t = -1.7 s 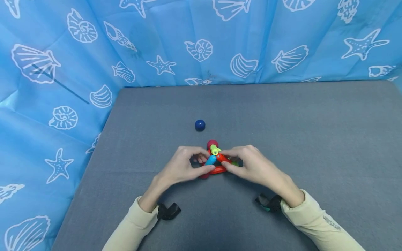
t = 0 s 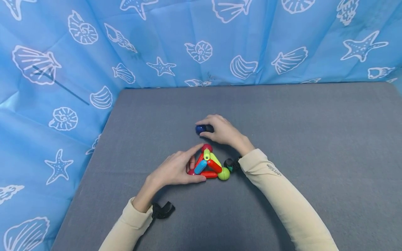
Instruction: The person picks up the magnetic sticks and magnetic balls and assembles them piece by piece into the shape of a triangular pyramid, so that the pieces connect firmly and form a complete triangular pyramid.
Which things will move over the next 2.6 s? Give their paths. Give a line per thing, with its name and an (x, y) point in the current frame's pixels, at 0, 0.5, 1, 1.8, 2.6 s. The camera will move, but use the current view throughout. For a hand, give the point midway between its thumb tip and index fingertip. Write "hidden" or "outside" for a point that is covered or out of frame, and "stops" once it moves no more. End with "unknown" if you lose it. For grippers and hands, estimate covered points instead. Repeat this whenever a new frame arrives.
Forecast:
dark blue magnetic ball: (200, 129) (209, 132) (207, 140) (209, 156) (209, 154)
right hand: (202, 130) (211, 134) (208, 142) (209, 159) (210, 157)

